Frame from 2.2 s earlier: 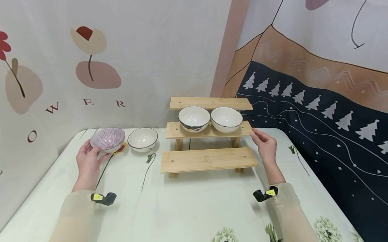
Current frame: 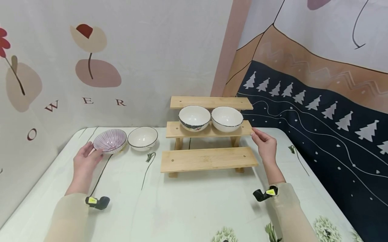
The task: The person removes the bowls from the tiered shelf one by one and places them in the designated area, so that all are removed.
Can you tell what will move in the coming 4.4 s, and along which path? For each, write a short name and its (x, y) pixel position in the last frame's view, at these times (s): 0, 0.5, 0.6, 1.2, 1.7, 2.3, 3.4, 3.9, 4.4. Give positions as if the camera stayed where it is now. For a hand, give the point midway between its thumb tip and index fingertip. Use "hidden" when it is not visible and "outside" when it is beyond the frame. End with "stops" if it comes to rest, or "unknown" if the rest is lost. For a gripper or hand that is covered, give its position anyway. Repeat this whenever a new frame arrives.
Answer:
left hand: (89, 146) (85, 146) (84, 146) (83, 137) (87, 131) (100, 127) (131, 121) (142, 117) (152, 115)

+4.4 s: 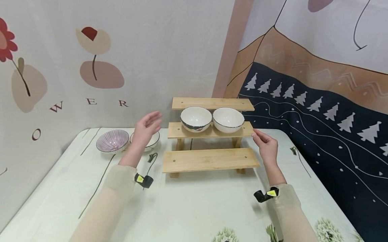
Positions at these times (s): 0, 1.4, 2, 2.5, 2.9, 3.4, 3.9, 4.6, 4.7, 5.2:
left hand: (154, 115) (175, 117) (179, 116) (180, 116) stops

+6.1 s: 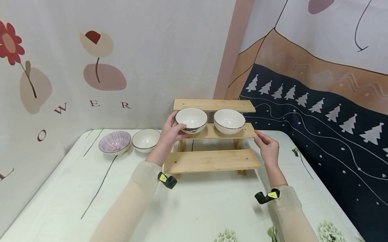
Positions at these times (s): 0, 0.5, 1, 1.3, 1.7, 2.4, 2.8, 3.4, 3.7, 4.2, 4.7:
white bowl with dark patterned exterior: (192, 120) (188, 119) (184, 120) (179, 119) (172, 119) (159, 123) (152, 129) (142, 138) (139, 145) (140, 153) (142, 159)
left hand: (176, 118) (172, 118) (167, 118) (162, 118) (154, 118) (140, 123) (133, 127) (124, 138) (122, 143) (121, 152) (124, 159)

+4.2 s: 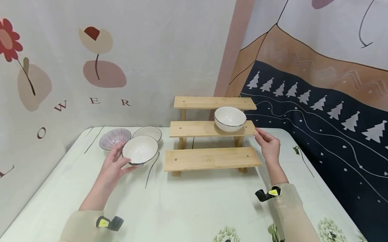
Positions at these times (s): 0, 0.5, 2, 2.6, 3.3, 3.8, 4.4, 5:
white bowl with dark patterned exterior: (140, 151) (142, 158) (143, 161) stops
left hand: (122, 150) (125, 157) (127, 160) (123, 154) (121, 145) (123, 137) (128, 129) (138, 123)

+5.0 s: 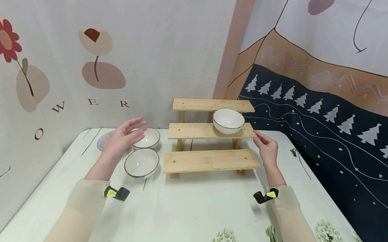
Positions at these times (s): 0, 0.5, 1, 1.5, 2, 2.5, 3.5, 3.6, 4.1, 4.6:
left hand: (137, 124) (150, 120) (165, 117) (184, 117) (200, 116) (211, 116) stops

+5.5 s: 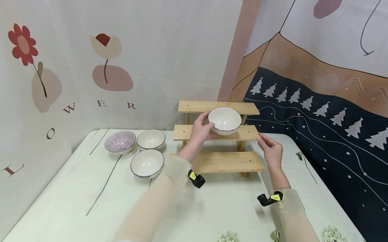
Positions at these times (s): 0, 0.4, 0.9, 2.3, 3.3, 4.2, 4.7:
white bowl with speckled dark rim: (225, 121) (220, 121) (213, 121) (185, 119) (154, 124) (129, 136) (117, 144)
left hand: (207, 118) (201, 119) (195, 119) (166, 118) (134, 124) (109, 135) (97, 146)

